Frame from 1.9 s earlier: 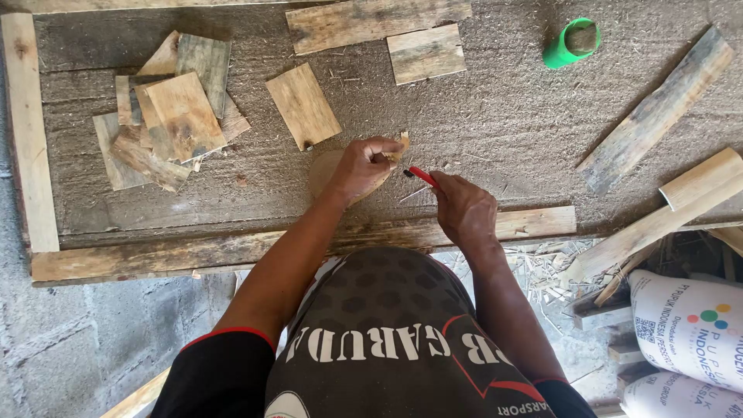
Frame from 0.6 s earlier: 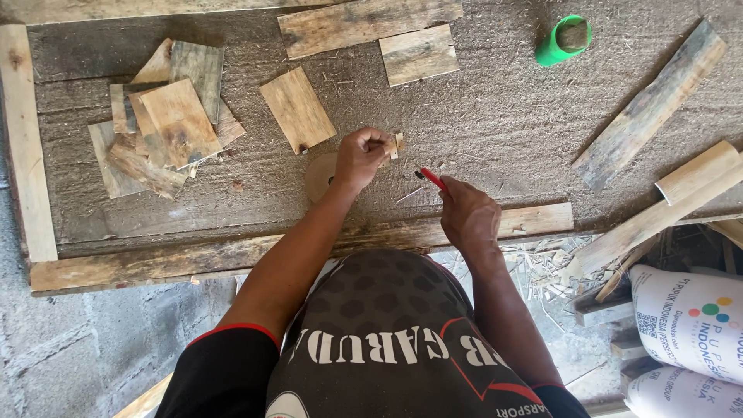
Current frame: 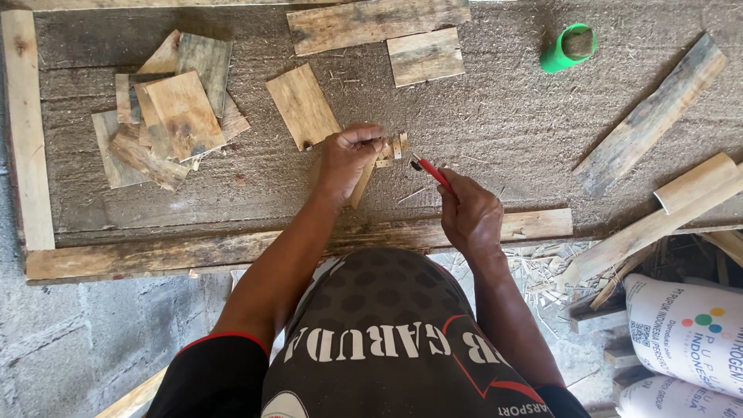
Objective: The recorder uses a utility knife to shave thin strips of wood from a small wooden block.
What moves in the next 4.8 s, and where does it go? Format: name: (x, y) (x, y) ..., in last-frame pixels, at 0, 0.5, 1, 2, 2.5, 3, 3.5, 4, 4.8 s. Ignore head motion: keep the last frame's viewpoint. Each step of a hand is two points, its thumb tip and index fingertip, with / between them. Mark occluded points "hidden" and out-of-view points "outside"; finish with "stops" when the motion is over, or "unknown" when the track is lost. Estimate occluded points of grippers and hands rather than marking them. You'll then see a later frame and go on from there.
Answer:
red utility knife: (432, 171) (433, 171) (412, 165) (335, 192) (438, 181) (437, 179) (435, 177) (432, 176) (461, 180)
brown paper tape roll: (352, 180) (353, 151) (351, 161) (333, 176) stops
thin tan strip: (369, 168) (366, 163) (335, 161) (310, 147) (387, 151) (406, 156) (409, 155) (409, 153) (400, 152)
left hand: (382, 145)/(382, 131) (347, 159)/(344, 143) (328, 159)/(321, 136) (315, 157)/(301, 126) (389, 156)/(390, 143) (408, 167)/(414, 141) (407, 165)/(417, 143) (409, 162)/(419, 147) (407, 152)/(404, 138)
right hand: (442, 185)/(442, 169) (440, 183)/(440, 171) (411, 183)/(412, 170) (341, 212)/(342, 186) (440, 198)/(442, 193) (449, 187)/(447, 175) (450, 186)/(449, 175) (444, 186)/(445, 179) (470, 196)/(473, 190)

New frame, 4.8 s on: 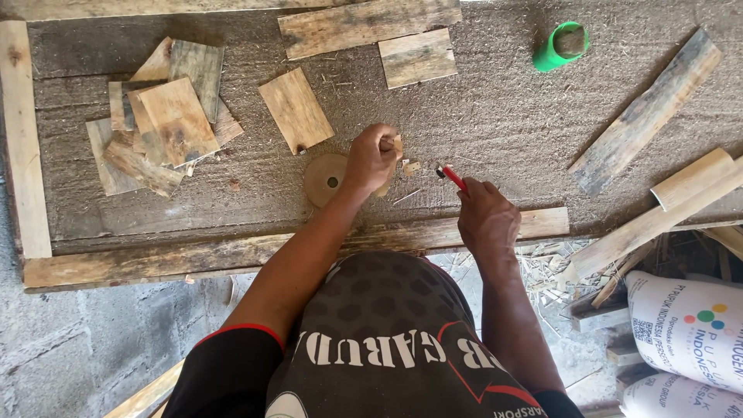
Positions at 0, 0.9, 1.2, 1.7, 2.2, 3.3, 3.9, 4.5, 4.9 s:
red utility knife: (453, 178) (429, 179) (422, 180) (418, 177) (417, 176) (423, 174) (446, 180) (419, 184) (412, 181)
left hand: (399, 151)/(396, 137) (388, 162)/(389, 141) (385, 166)/(388, 150) (386, 168)/(394, 150) (387, 168)/(394, 151) (391, 159)/(396, 136) (393, 153)/(392, 148) (380, 167)/(383, 155) (381, 173)/(390, 151)
right hand: (462, 193)/(465, 187) (440, 192)/(440, 179) (433, 192)/(435, 180) (431, 189)/(431, 181) (431, 187)/(430, 178) (436, 190)/(441, 191) (456, 194)/(458, 188) (430, 195)/(430, 182) (423, 191)/(424, 180)

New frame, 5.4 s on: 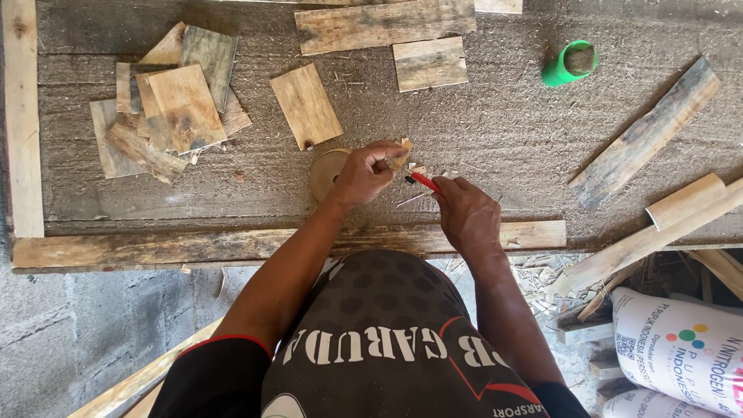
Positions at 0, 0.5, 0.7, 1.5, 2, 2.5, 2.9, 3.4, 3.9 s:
red utility knife: (424, 180) (425, 180) (435, 180) (446, 180) (442, 181) (431, 185) (429, 183) (424, 180) (443, 183)
thin tan strip: (401, 157) (404, 161) (403, 152) (392, 153) (385, 148) (399, 156) (404, 157) (407, 161) (400, 150)
left hand: (392, 173)/(404, 151) (397, 170)/(412, 150) (397, 157)/(404, 138) (388, 154)/(389, 146) (389, 151)/(389, 134) (396, 168)/(402, 152) (399, 172)/(409, 154) (403, 169)/(415, 158) (406, 151)/(402, 150)
right hand: (435, 191)/(435, 183) (436, 192)/(441, 192) (448, 193)/(450, 196) (456, 195)/(458, 185) (452, 193)/(453, 178) (442, 197)/(443, 184) (437, 195)/(439, 181) (437, 195)/(440, 191) (454, 198)/(457, 198)

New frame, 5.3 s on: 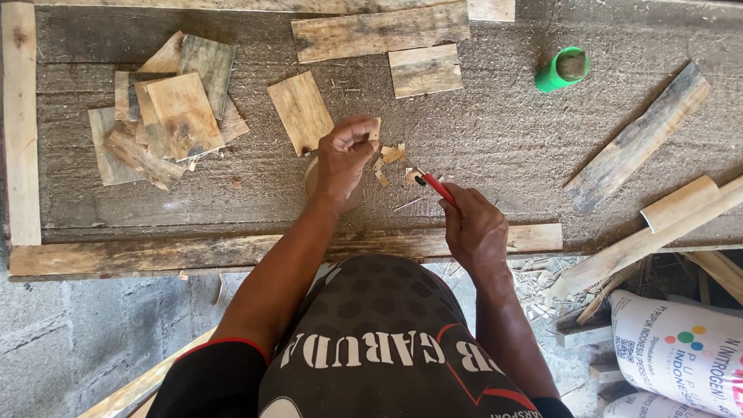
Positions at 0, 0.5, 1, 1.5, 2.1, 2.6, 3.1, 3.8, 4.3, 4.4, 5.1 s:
thin tan strip: (375, 132) (394, 153) (403, 158) (406, 160) (393, 157) (370, 141) (384, 154) (401, 159) (402, 159) (403, 159) (391, 151)
left hand: (378, 142)/(377, 128) (394, 165)/(396, 150) (398, 171)/(404, 157) (401, 170)/(409, 161) (395, 152)/(392, 152) (372, 136)/(372, 122) (387, 164)/(390, 142) (398, 173)/(406, 158) (398, 172)/(406, 159) (401, 168)/(408, 160) (402, 154)/(397, 153)
right hand: (445, 200)/(447, 184) (441, 198)/(442, 184) (438, 197)/(438, 188) (432, 195)/(435, 190) (450, 201)/(452, 201) (446, 199)/(449, 188) (441, 198)/(441, 184) (435, 197)/(437, 184) (436, 197)/(437, 188) (435, 196)/(436, 187) (450, 200)/(453, 198)

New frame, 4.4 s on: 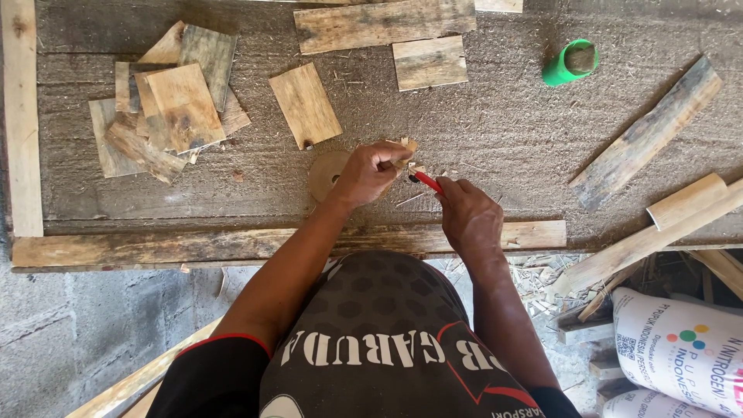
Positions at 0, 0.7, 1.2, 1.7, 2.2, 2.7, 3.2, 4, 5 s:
red utility knife: (426, 180) (444, 181) (452, 182) (446, 181) (430, 184) (426, 183) (424, 180) (442, 182) (425, 183)
thin tan strip: (406, 154) (394, 147) (399, 152) (392, 153) (391, 153) (399, 157) (406, 159) (393, 155) (399, 157)
left hand: (404, 164)/(411, 156) (405, 150)/(400, 149) (399, 155)/(405, 143) (393, 153)/(397, 143) (393, 160)/(393, 152) (402, 170)/(410, 153) (406, 170)/(416, 155) (397, 158)/(400, 139) (399, 169)/(408, 154)
right hand: (438, 192)/(439, 183) (454, 197)/(457, 195) (460, 196)/(462, 184) (454, 193)/(457, 181) (441, 197)/(441, 183) (437, 195)/(439, 183) (435, 193)/(438, 185) (452, 196)/(454, 185) (435, 196)/(437, 184)

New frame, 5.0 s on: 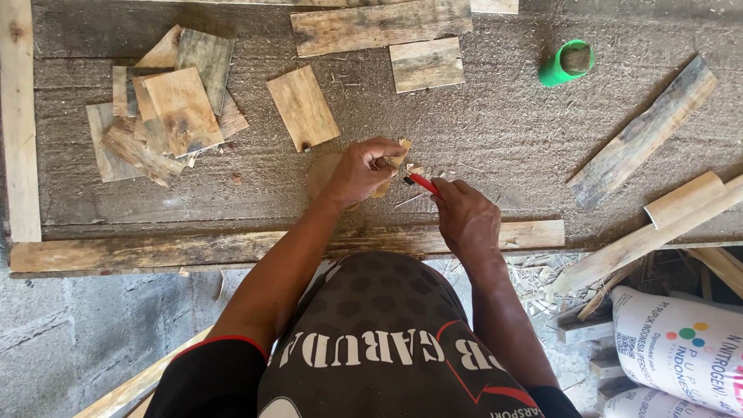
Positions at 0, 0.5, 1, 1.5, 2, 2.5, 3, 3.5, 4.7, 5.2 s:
red utility knife: (423, 182) (421, 180) (421, 174) (443, 180) (431, 180) (424, 183) (423, 182) (425, 179) (435, 180) (437, 187)
left hand: (397, 169)/(405, 154) (398, 169)/(405, 153) (399, 160)/(410, 151) (401, 149)/(401, 150) (391, 157)/(389, 152) (396, 167)/(405, 154) (394, 171)/(407, 156) (399, 160)/(408, 137) (362, 161)/(362, 160) (359, 157)/(355, 158)
right hand: (433, 195)/(435, 183) (432, 192)/(434, 185) (434, 189)/(437, 189) (453, 194)/(454, 191) (440, 193)/(442, 180) (434, 195)/(436, 183) (434, 194)/(437, 185) (435, 192)/(440, 195) (445, 195)/(448, 183) (445, 199)/(446, 186)

